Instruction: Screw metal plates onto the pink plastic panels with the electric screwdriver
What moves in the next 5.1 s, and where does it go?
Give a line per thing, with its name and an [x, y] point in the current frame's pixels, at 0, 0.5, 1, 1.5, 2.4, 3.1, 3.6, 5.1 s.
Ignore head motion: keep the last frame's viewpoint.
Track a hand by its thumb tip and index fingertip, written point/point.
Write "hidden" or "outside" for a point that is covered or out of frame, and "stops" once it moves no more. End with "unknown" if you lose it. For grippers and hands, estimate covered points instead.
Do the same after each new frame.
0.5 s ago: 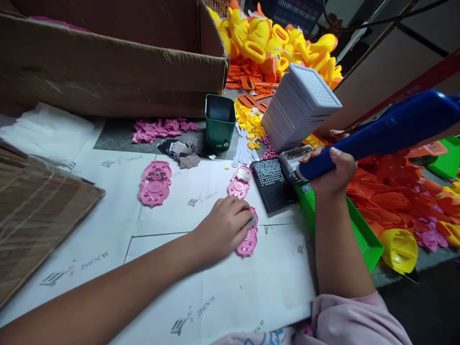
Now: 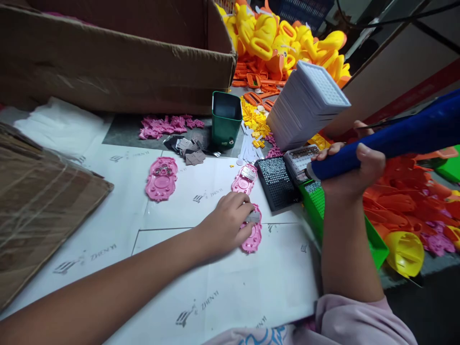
blue electric screwdriver: [385, 140] [341, 163] [336, 162] [329, 177] [393, 137] [386, 138] [381, 138] [314, 179]
pink plastic panel with metal plate: [252, 230] [251, 228] [252, 228] [255, 228] [254, 245] [255, 234] [255, 233] [255, 224]
left hand: [252, 222]/[255, 216] [249, 220]/[254, 216] [250, 219]/[254, 216] [253, 232]/[253, 213] [248, 244]/[261, 220] [254, 227]/[254, 209] [254, 226]/[253, 209] [250, 220]/[246, 205]
right hand: [361, 147]/[353, 141] [317, 184]/[297, 147] [309, 186]/[295, 172] [302, 202]/[284, 190] [353, 144]/[349, 141] [349, 148]/[346, 139] [347, 149]/[345, 140] [314, 196]/[298, 164]

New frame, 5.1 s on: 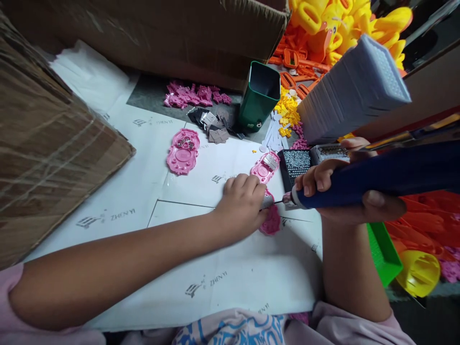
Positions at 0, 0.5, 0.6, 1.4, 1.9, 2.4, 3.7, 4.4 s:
blue electric screwdriver: [377, 178] [376, 176] [377, 176] [386, 175] [386, 174] [397, 185] [393, 184] [386, 183]
left hand: [265, 209]/[262, 194] [264, 209]/[262, 194] [264, 209]/[262, 193] [266, 208]/[265, 198] [266, 209]/[265, 199] [272, 208]/[272, 201] [266, 209]/[266, 197] [265, 207]/[263, 199]
right hand: [376, 198]/[354, 157] [371, 197]/[351, 158] [377, 197]/[354, 154] [377, 194]/[360, 144] [365, 197]/[353, 152] [417, 211]/[390, 152] [388, 205]/[365, 155] [372, 212]/[340, 185]

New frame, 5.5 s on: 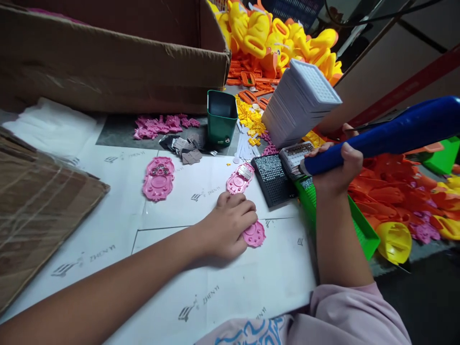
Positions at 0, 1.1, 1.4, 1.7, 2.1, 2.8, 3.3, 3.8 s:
blue electric screwdriver: [381, 137] [367, 141] [365, 149] [336, 193] [318, 210] [313, 211] [300, 229] [336, 219]
pink plastic panel with metal plate: [252, 231] [258, 219] stops
left hand: [242, 236]/[252, 228] [248, 227]/[255, 213] [252, 225]/[254, 212] [255, 229]/[257, 210] [258, 229]/[256, 210] [256, 228]/[255, 212] [258, 227]/[252, 213] [257, 231]/[255, 212]
right hand: [345, 147]/[343, 130] [339, 150]/[336, 138] [355, 149]/[353, 137] [360, 206]/[333, 157] [334, 228]/[320, 204] [328, 226]/[314, 196] [303, 256]/[297, 203] [331, 245]/[320, 191]

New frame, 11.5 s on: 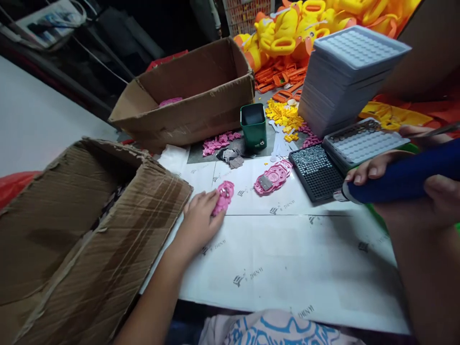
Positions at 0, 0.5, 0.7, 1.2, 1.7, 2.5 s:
blue electric screwdriver: [410, 175] [435, 165] [445, 165] outside outside outside
pink plastic panel: [223, 197] [282, 217] [287, 215] [287, 215] [289, 218] [306, 216]
small grey metal plate: hidden hidden hidden [233, 157] [290, 212] [304, 216]
left hand: [223, 209]/[222, 193] [260, 210]/[262, 203] [241, 167]/[235, 170] [235, 160]/[234, 161] [289, 209]/[292, 217] [302, 224]/[307, 218]
right hand: [416, 176]/[409, 129] [434, 176]/[417, 128] [433, 174]/[408, 124] [437, 173]/[412, 123] [433, 171]/[414, 125] outside

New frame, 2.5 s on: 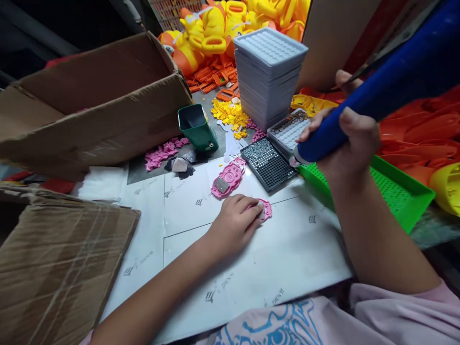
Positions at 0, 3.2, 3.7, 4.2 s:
blue electric screwdriver: [377, 93] hidden hidden [320, 120]

